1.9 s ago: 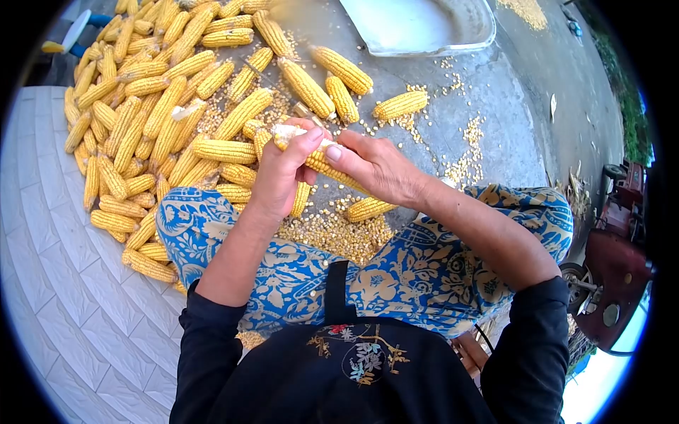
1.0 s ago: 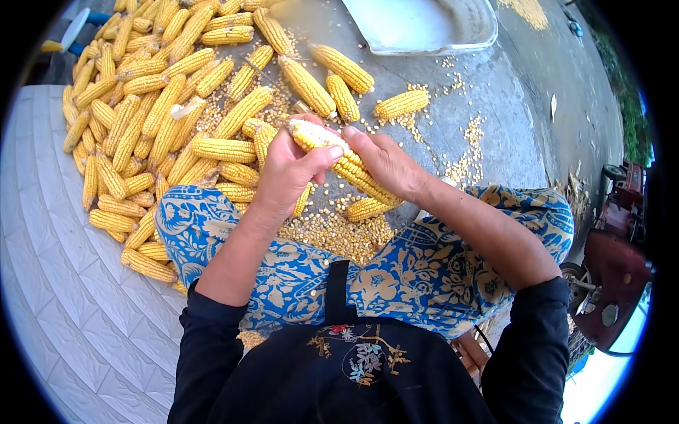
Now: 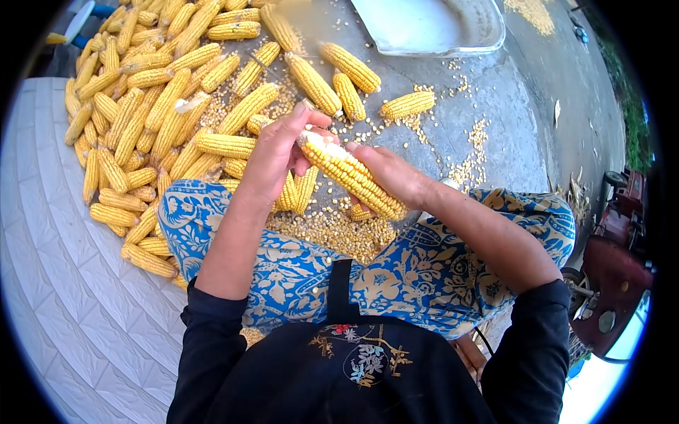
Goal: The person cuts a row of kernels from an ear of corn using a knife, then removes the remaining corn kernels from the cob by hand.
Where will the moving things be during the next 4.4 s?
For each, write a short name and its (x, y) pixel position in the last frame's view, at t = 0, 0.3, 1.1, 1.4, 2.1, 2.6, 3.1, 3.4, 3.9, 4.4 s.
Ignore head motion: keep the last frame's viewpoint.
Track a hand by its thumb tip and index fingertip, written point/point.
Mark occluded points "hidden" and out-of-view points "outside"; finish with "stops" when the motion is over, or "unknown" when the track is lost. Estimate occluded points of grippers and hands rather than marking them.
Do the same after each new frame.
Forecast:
partly shelled yellow ear of corn: (351, 175) (356, 169) (359, 167) (355, 175) (358, 171) (352, 165) (336, 151) (341, 156) (327, 147) (319, 175)
left hand: (314, 121)/(324, 120) (333, 139)/(328, 120) (318, 118)/(328, 106) (327, 126)/(328, 120) (326, 121)/(336, 127) (328, 127)/(337, 126) (311, 113)/(319, 116) (315, 119)/(321, 121) (289, 106)/(300, 107) (264, 92)/(274, 124)
right hand: (351, 142)/(343, 173) (356, 138)/(344, 169) (357, 138)/(341, 172) (355, 142)/(339, 176) (356, 136)/(337, 175) (356, 133)/(342, 166) (351, 135)/(344, 157) (360, 132)/(347, 164) (345, 143)/(336, 156) (329, 158)/(323, 173)

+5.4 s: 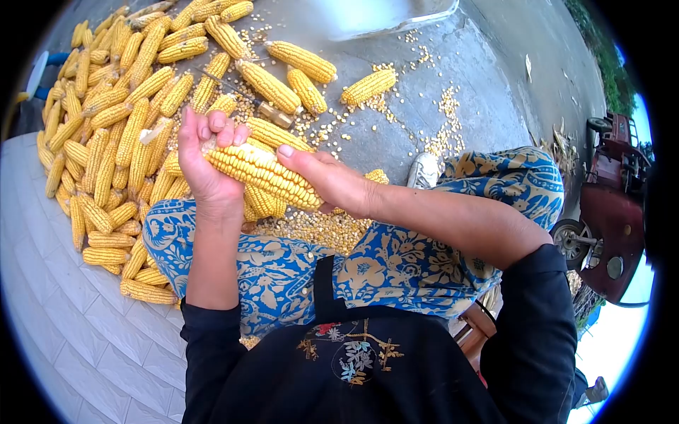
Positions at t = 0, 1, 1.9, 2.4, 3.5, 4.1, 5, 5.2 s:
partly shelled yellow ear of corn: (262, 173) (247, 167) (249, 174) (254, 181) (274, 189) (281, 186) (287, 180) (291, 182)
left hand: (181, 110)/(199, 137) (167, 104)/(186, 129) (157, 117)/(181, 141) (163, 120)/(188, 145) (213, 114)/(232, 146) (226, 113)/(237, 141) (236, 109)/(245, 140) (240, 112)/(251, 143)
right hand: (282, 148)/(282, 183) (281, 152)/(286, 186) (285, 150)/(277, 187) (280, 153)/(279, 186) (278, 172)/(276, 179) (283, 156)/(285, 187) (288, 139)/(277, 177) (273, 146)/(271, 171)

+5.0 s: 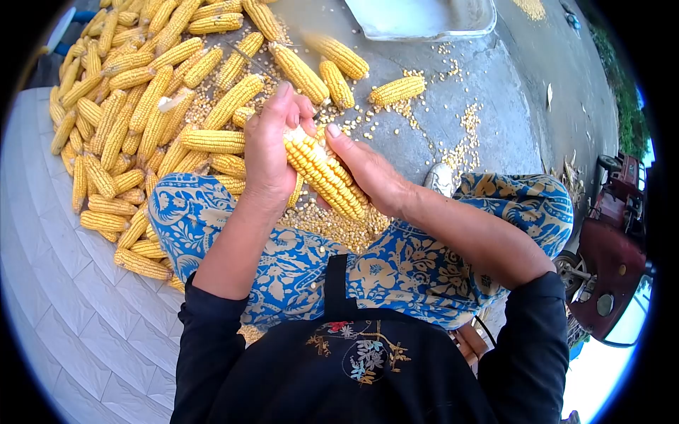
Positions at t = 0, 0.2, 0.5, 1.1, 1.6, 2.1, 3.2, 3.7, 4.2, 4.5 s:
partly shelled yellow ear of corn: (321, 171) (327, 174) (328, 167) (327, 175) (322, 183) (320, 182) (318, 129) (326, 149) (307, 139) (294, 132)
left hand: (282, 89)/(286, 122) (287, 92)/(292, 126) (287, 88)/(299, 82) unknown
right hand: (329, 129)/(307, 166) (319, 133)/(304, 158) (333, 122)/(317, 169) (324, 136)/(314, 177) (319, 148)/(311, 182) (317, 146)/(311, 183) (331, 119)/(321, 133) (342, 112)/(316, 154) (335, 115)/(312, 140) (323, 131)/(312, 140)

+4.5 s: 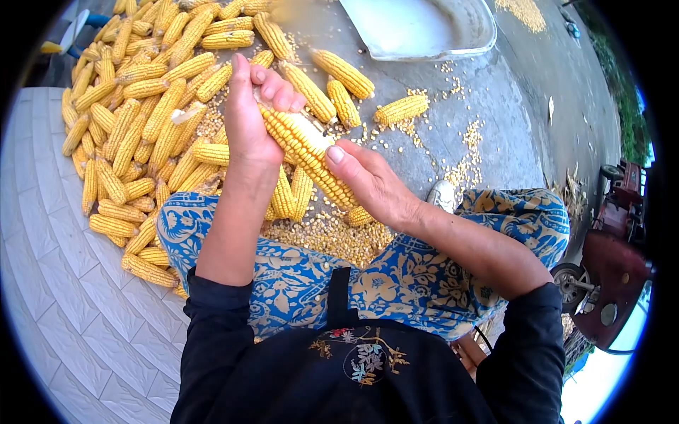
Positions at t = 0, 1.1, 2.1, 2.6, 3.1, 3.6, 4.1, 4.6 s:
partly shelled yellow ear of corn: (303, 152) (299, 144) (289, 139) (277, 141) (289, 147) (303, 149) (294, 146) (304, 140)
left hand: (229, 59)/(256, 81) (204, 60)/(232, 79) unknown
right hand: (330, 152)/(320, 159) (350, 137)/(330, 176) (347, 151)/(333, 178) (335, 168)/(324, 176) (329, 152)/(322, 184) (331, 150)/(324, 174) (347, 139)/(324, 177) (354, 142)/(337, 167)

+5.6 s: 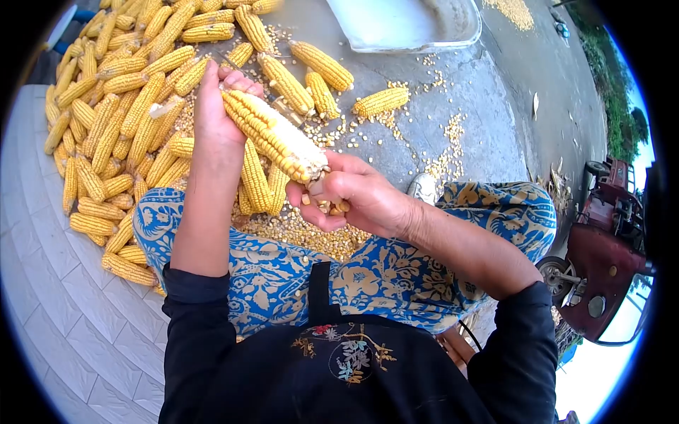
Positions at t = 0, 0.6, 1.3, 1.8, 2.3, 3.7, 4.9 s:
partly shelled yellow ear of corn: (274, 134) (272, 139) (309, 147) (306, 152) (326, 161) (315, 99) (313, 148)
left hand: (210, 62)/(223, 73) (204, 62)/(222, 75) (249, 54)/(269, 76) (248, 52)/(272, 77) (273, 56)/(295, 86) (341, 107)/(318, 62) (309, 82)/(307, 75)
right hand: (315, 192)/(290, 175) (310, 137)/(304, 160) (313, 137)/(304, 147) (322, 122)/(302, 139) (328, 119)/(303, 139) (305, 154)/(311, 131) (305, 178)/(307, 175)

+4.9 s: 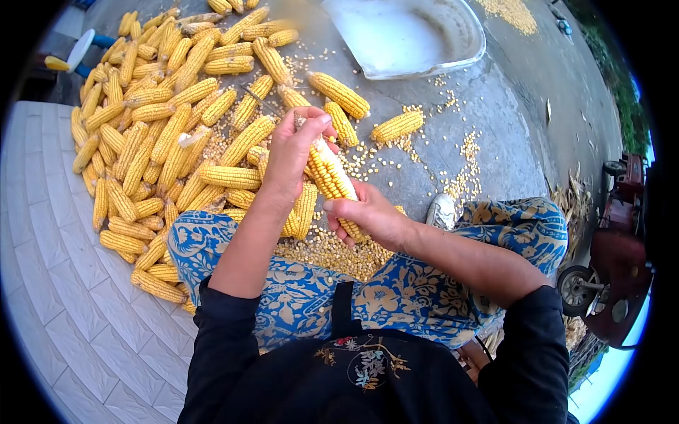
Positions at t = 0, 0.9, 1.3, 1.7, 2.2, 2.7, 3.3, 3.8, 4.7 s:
partly shelled yellow ear of corn: (332, 178) (330, 167) (329, 162) (323, 169) (329, 183) (333, 186) (336, 196) (325, 186) (300, 169)
left hand: (325, 119)/(323, 111) (303, 116)/(317, 107) (310, 123)/(317, 99) (302, 113)/(307, 114) (270, 96)/(291, 127) (281, 101)/(301, 139) (289, 101)/(307, 140) (255, 94)/(282, 130) (243, 97)/(253, 128)
right hand: (326, 205)/(328, 202) (331, 179)/(328, 192) (333, 175)/(330, 190) (327, 174)/(328, 187) (341, 158)/(325, 194) (337, 156)/(320, 178) (328, 165)/(321, 186) (338, 151)/(316, 189) (323, 166)/(323, 179)

